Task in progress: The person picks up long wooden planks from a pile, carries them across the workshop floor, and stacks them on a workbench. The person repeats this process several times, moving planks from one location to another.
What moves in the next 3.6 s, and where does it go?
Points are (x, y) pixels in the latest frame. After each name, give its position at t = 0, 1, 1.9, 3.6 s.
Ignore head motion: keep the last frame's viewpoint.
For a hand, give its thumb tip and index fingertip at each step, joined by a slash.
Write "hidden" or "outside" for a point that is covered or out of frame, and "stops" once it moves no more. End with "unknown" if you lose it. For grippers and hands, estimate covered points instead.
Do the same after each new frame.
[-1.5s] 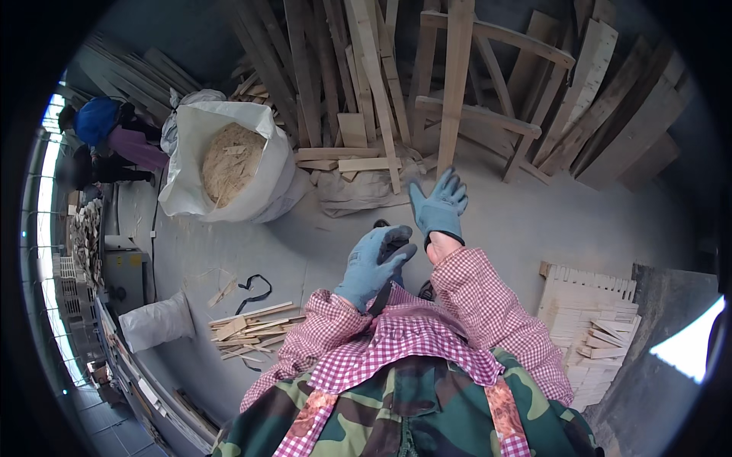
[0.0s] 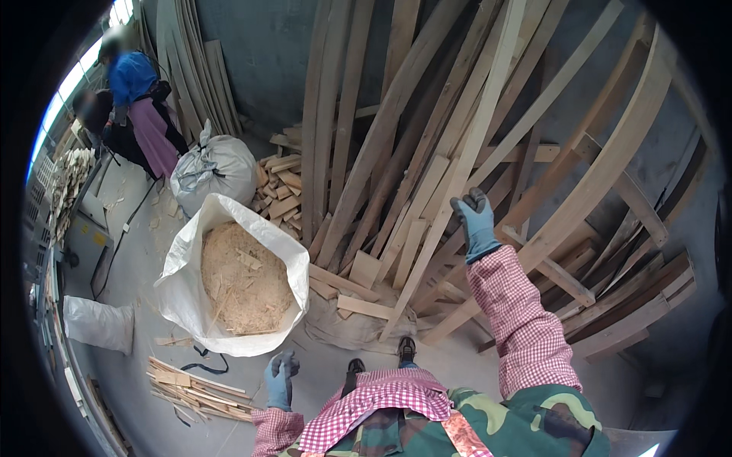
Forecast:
pair of long wooden planks: (476, 139) (502, 127) (481, 141) (542, 278)
left hand: (288, 356)/(292, 356) (337, 378)/(337, 375) (344, 394)/(341, 390) (423, 321)/(414, 290)
right hand: (454, 201)/(472, 190) (499, 100)/(512, 102) (485, 88)/(505, 91) unknown

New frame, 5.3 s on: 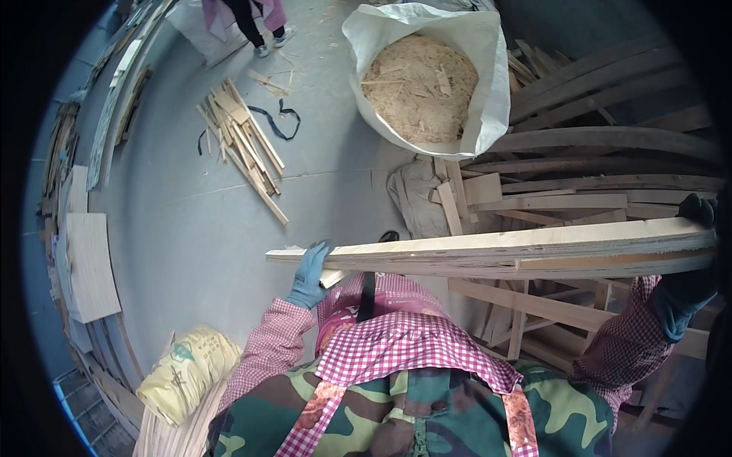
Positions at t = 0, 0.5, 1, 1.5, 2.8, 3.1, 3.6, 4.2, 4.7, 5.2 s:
pair of long wooden planks: (515, 249) (508, 239) (435, 228) (434, 253) (428, 235) (420, 196) (410, 194) (428, 186) (450, 181) (476, 198)
short wooden plank: (383, 270) (366, 273) (356, 264) (350, 258) (378, 225) (369, 223) (365, 224) (331, 236) (321, 252) (314, 274)
left hand: (335, 278)/(327, 248) (327, 297)/(307, 269) (362, 267)/(344, 234) (369, 258)/(362, 232) (403, 231)/(388, 195) (389, 228)/(377, 195) (381, 223)/(377, 195) (312, 193)/(315, 173) (236, 231)/(247, 217) (227, 263)/(236, 249)

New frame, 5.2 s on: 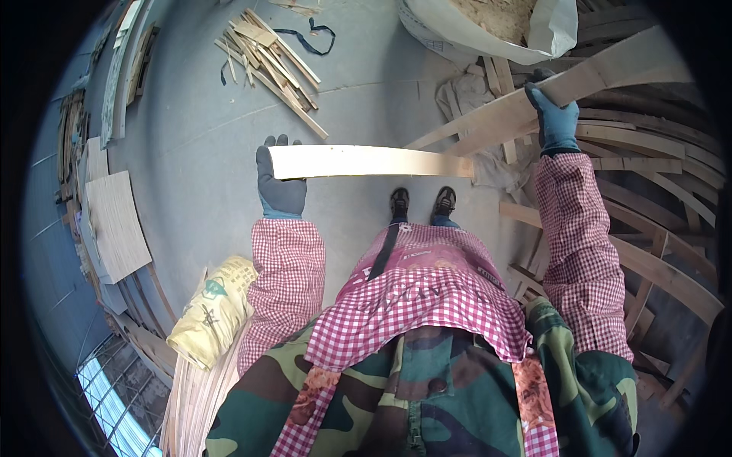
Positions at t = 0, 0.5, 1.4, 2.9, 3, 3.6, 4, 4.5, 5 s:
pair of long wooden planks: (549, 94) (588, 217) (578, 336) (555, 345) (557, 346) (562, 349) (561, 350) stops
short wooden plank: (366, 161) (342, 169) (452, 117) (548, 87) (549, 89) (600, 110) (588, 126) stops
bundle of pale wooden planks: hidden hidden (615, 132) (615, 132) (615, 132) (615, 132) (615, 132) (661, 138) (659, 127)
left hand: (262, 151)/(273, 139) (246, 163)/(259, 145) (474, 88)/(461, 62) (554, 69)/(565, 65) (555, 69)/(567, 65) (607, 120)/(624, 103) (660, 159)/(663, 124) (658, 157)/(659, 122) (659, 148)/(661, 121)
right hand: (530, 87)/(539, 75) (602, 210)/(613, 204) (584, 329)/(591, 332) (571, 360)/(571, 363) (571, 360)/(571, 363) (571, 355)/(572, 358) (565, 351)/(569, 356) (563, 350)/(566, 353) (558, 350)/(561, 355)

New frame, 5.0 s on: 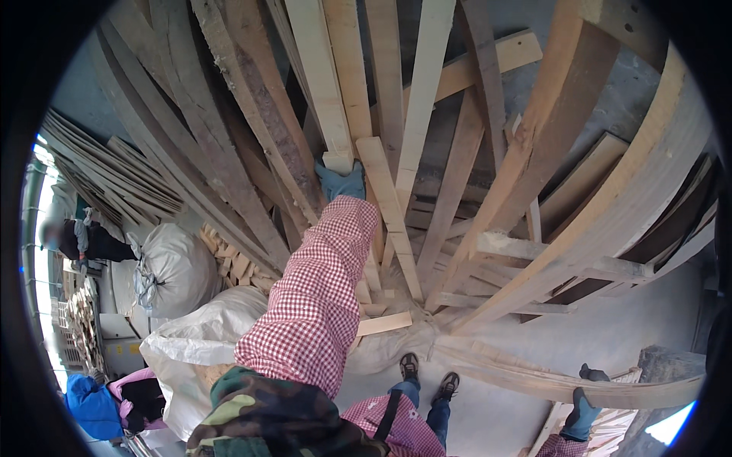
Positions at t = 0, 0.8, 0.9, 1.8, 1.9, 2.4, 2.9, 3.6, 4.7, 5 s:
pair of long wooden planks: (578, 391) (578, 401) (576, 401) (581, 393) (582, 395) (579, 401) (580, 398) (577, 406) (574, 372) (483, 433)
bundle of pale wooden planks: (336, 143) (337, 155) (347, 156) (364, 148) (363, 146) (362, 148) (368, 155) (374, 185) outside outside
left hand: (358, 164)/(321, 158) (355, 174)/(329, 165) (366, 176)/(340, 164) (378, 176)/(343, 155) (381, 174)/(346, 155) (381, 173)/(353, 156) (389, 189)/(365, 156) (403, 217)/(377, 188) outside outside
right hand: (578, 391)/(591, 373) (580, 398)/(592, 383) (581, 396)/(590, 384) (583, 391)/(599, 371) (583, 391)/(599, 371) (582, 397)/(594, 382) (583, 395)/(601, 376) (576, 406)/(593, 388) (564, 374)/(575, 357) (525, 417)/(538, 395)

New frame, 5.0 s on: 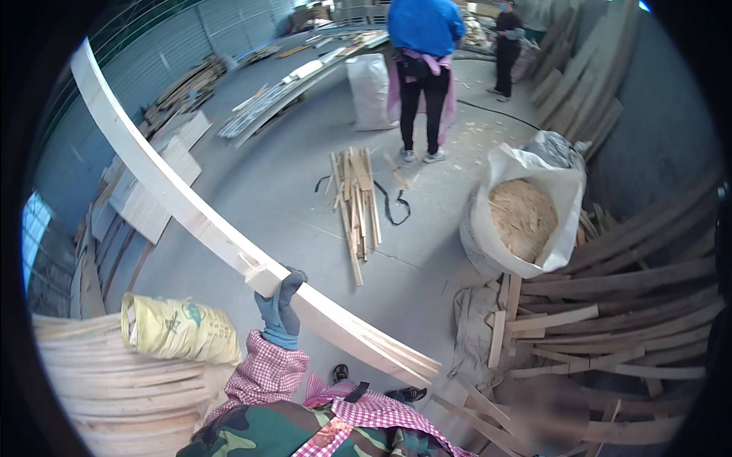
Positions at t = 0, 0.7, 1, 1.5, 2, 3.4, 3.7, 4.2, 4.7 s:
pair of long wooden planks: (503, 432) (492, 321) (394, 227) (282, 151) (231, 135) (219, 96) (216, 90) (212, 82) (217, 77)
bundle of pale wooden planks: (269, 274) (146, 332) (139, 319) (125, 272) (119, 232) (152, 136) (157, 129) (159, 122) (164, 115)
left hand: (289, 279)/(281, 275) (147, 328)/(147, 319) (134, 316)/(135, 308) (117, 270)/(124, 271) (116, 230)/(119, 232) (147, 135)/(149, 136) (151, 128)/(152, 129) (153, 121)/(154, 122) (156, 111)/(156, 113)
right hand: (548, 448)/(556, 450) (489, 305)/(505, 294) (386, 212)/(402, 199) (277, 145)/(286, 138) (228, 131)/(233, 125) (219, 95)/(222, 92) (215, 90)/(218, 86) (211, 81)/(214, 78) (217, 75)/(218, 74)

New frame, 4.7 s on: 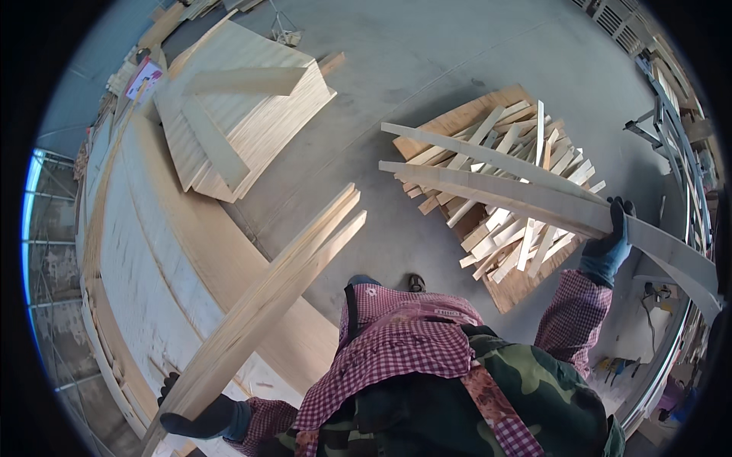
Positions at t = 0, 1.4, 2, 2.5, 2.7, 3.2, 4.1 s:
pair of long wooden planks: (606, 222) (567, 80) (551, 36) outside outside outside outside
bundle of pale wooden planks: (212, 368) outside outside outside outside outside outside
left hand: (164, 419)/(157, 386) outside outside outside outside outside outside
right hand: (618, 212)/(619, 200) (573, 71)/(581, 76) (533, 34)/(541, 37) outside outside outside outside

